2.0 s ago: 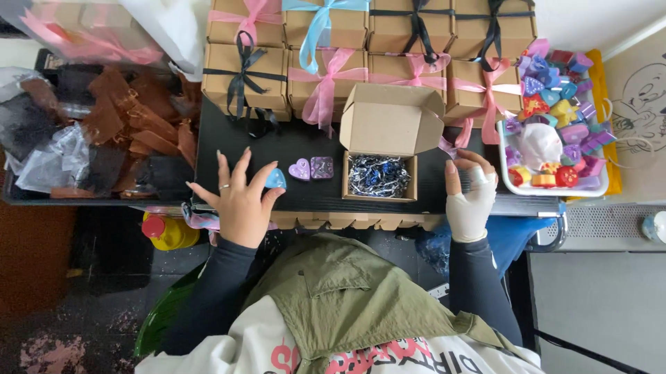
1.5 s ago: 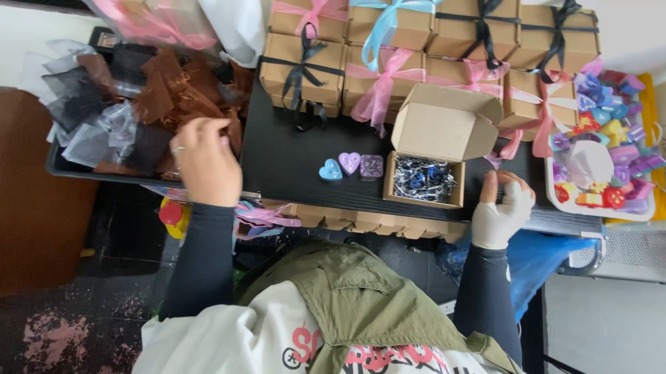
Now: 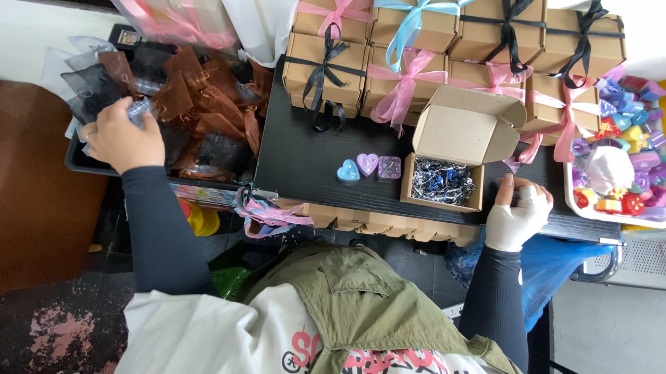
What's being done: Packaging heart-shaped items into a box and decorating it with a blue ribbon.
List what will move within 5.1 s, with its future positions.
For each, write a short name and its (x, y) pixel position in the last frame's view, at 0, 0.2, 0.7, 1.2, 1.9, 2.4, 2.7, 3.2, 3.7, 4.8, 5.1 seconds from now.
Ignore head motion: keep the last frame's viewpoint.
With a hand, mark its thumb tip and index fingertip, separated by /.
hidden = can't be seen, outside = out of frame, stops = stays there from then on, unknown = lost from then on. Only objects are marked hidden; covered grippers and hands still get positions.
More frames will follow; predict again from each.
light purple heart-shaped piece: (367, 164) (367, 164) (367, 164) (367, 164) (367, 164) (367, 164) (367, 164) (367, 164) (367, 164) (367, 164) (368, 180)
sheer gray drawstring pouch: hidden hidden (138, 110) (114, 126) (246, 145) (359, 203) (398, 254) (366, 258) (358, 259) (329, 236) (321, 214)
sheer gray drawstring pouch: hidden hidden hidden hidden (226, 148) (335, 195) (318, 203) (336, 214) (338, 218) hidden hidden
left hand: (147, 118)/(129, 102) (163, 128)/(126, 115) (141, 112)/(121, 107) (132, 142)/(124, 133) (244, 148)/(217, 122) (351, 204)/(353, 178) (320, 196)/(317, 192) (361, 217)/(368, 208) (361, 234)/(351, 223) (338, 266)/(349, 239) (330, 228)/(332, 201)
right hand: (509, 179)/(505, 185) (508, 176)/(506, 182) (508, 179)/(503, 184) (514, 178)/(507, 188) (510, 181)/(504, 190) (368, 221)/(386, 212) (399, 213)/(403, 213) (371, 226)/(380, 223) (366, 231)/(375, 228) (352, 232)/(356, 220) (381, 183)/(358, 154)

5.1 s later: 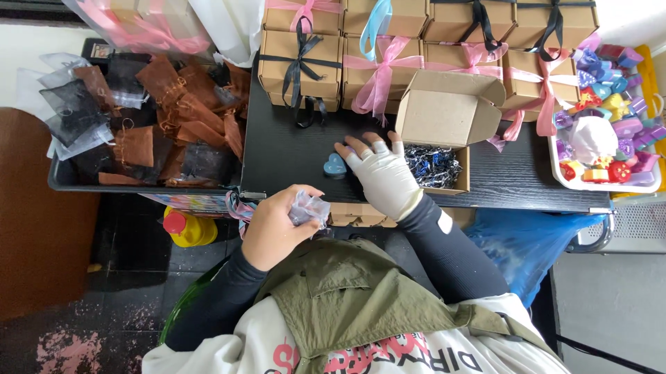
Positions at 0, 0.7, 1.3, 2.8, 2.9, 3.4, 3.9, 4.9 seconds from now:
light purple heart-shaped piece: (353, 169) (358, 211) (399, 209) (460, 251) (459, 249) (459, 250) (461, 238) (472, 230)
sheer gray drawstring pouch: (309, 210) (337, 209) (413, 208) (488, 245) (483, 244) (480, 242) (483, 234) (487, 225)
left hand: (319, 222)/(319, 195) (342, 219)/(343, 193) (400, 230)/(394, 209) (415, 213)/(423, 214) (431, 224)/(428, 211) (427, 232)/(416, 220) (437, 231)/(420, 226) (443, 222)/(441, 212)
right hand: (367, 172)/(340, 145) (351, 239)/(352, 197) (402, 246)/(418, 204) (497, 251)/(497, 247) (483, 246)/(484, 243) (497, 217)/(506, 218) (483, 224)/(488, 226) (458, 246)/(456, 186)

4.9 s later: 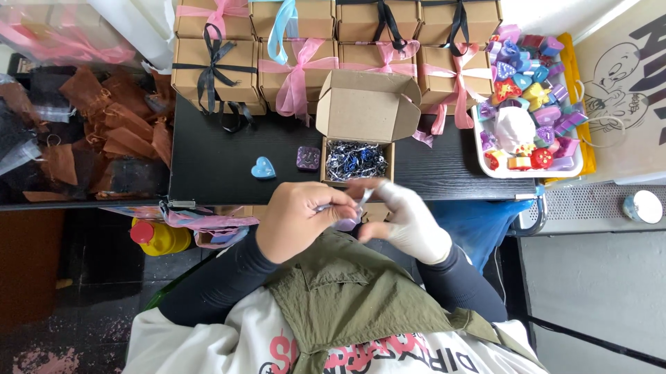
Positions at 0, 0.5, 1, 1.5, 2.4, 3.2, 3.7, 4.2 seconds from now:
light purple heart-shaped piece: (347, 221) (372, 167) (380, 160) (374, 160) stops
blue heart-shaped piece: (263, 168) (263, 168) (263, 168) (263, 168) (356, 204) (366, 220) (382, 218) (382, 215)
sheer gray drawstring pouch: (349, 216) (374, 159) stops
sheer gray drawstring pouch: hidden hidden hidden hidden (308, 208) (330, 211) (343, 221) (338, 222)
left hand: (352, 213)/(351, 204) (341, 175)/(336, 168) (339, 193)/(350, 186) (300, 178)/(284, 148) (342, 238)/(326, 163) (316, 221)/(326, 163) (344, 253)/(332, 221) (322, 205)/(313, 207)
right hand: (360, 236)/(359, 177) (368, 158)/(366, 147) (371, 160)/(384, 155) (380, 167)/(407, 141) (358, 229)/(343, 178) (354, 242)/(356, 205) (371, 245)/(372, 201) (381, 241)/(371, 198)

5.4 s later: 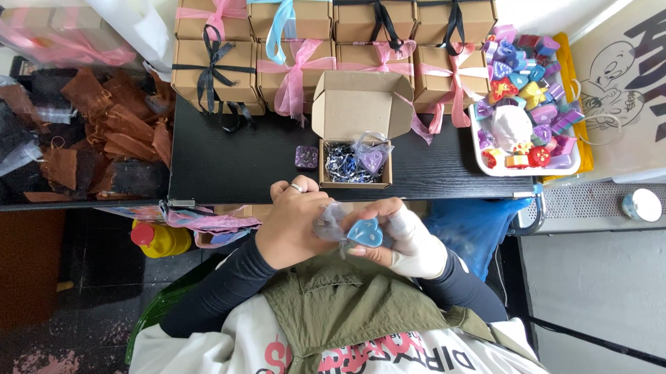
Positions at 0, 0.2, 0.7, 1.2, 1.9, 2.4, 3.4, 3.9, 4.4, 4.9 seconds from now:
blue heart-shaped piece: (365, 233) (363, 230) (343, 224) (332, 216) (341, 228) (328, 234) (325, 241) (351, 227) (364, 187) (339, 169)
sheer gray drawstring pouch: (332, 222) (335, 224) (337, 227) (331, 218) (338, 235) (333, 226) (326, 239) (352, 220) (368, 183) (339, 166)
left hand: (340, 245)/(335, 218) (338, 240)/(331, 217) (350, 253)/(354, 215) (356, 240)/(339, 213) (330, 212)/(351, 208) (323, 193)/(350, 187) (289, 172)/(313, 160) (349, 218)/(356, 201) (352, 211)/(334, 168) (324, 199)/(337, 190)
right hand: (355, 254)/(364, 221) (354, 255)/(371, 215) (344, 253)/(355, 212) (350, 233)/(349, 223) (353, 230)/(363, 221) (354, 218)/(365, 212) (370, 265)/(379, 260) (405, 205)/(401, 226) (372, 183)/(370, 173) (347, 171)/(340, 159)

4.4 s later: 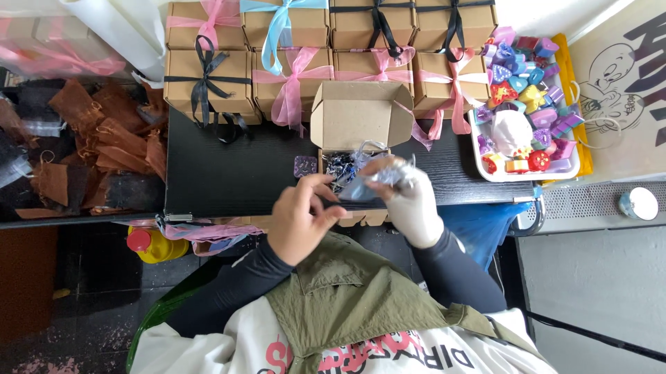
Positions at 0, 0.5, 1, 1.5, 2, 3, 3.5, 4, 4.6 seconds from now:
blue heart-shaped piece: (359, 190) (333, 172) stops
dark purple square piece: (305, 166) (305, 166) (305, 166) (285, 166) (321, 218) (341, 251) (342, 231) (340, 231) (349, 256)
sheer gray drawstring pouch: (363, 186) (333, 169) stops
sheer black drawstring pouch: hidden hidden hidden hidden hidden (313, 200) (300, 186) (308, 199) (323, 234)
left hand: (347, 215)/(329, 172) (319, 203)/(332, 194) (311, 183)/(293, 159) (296, 182)/(283, 153) (326, 233)/(320, 198) (302, 228)/(297, 166) (293, 179)/(287, 144) (316, 199)/(302, 197) (309, 259)/(346, 196)
right hand: (367, 187)/(364, 176) (342, 173)/(335, 161) (342, 173)/(342, 128) (368, 201)/(376, 194) (334, 239)/(324, 191) (365, 268)/(336, 233) (358, 253)/(339, 214) (360, 244)/(334, 213) (365, 278)/(349, 239)

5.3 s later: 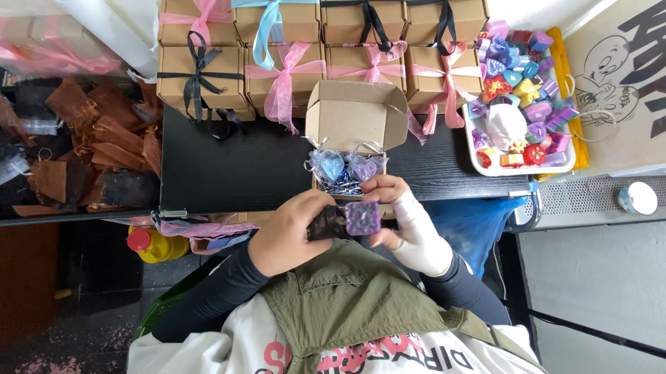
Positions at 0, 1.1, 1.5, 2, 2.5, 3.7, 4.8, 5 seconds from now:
dark purple square piece: (362, 218) (330, 216) (329, 233) (323, 229) (314, 228) (341, 217) (349, 185) (352, 180)
sheer black drawstring pouch: (327, 224) (323, 217) (330, 225) (327, 224) (317, 220) (344, 209) (345, 182) (351, 178)
left hand: (330, 242)/(330, 209) (353, 241)/(330, 209) (349, 260)/(349, 214) (320, 197)/(332, 204) (301, 187)/(313, 189) (328, 189)/(330, 188) (331, 201)/(330, 198) (333, 202)/(327, 191)
right hand: (375, 243)/(369, 196) (334, 244)/(344, 225) (344, 236)/(358, 225) (344, 237)/(359, 226) (341, 251)/(354, 210) (350, 216)/(357, 203) (343, 183)/(347, 166) (342, 186)/(354, 159)

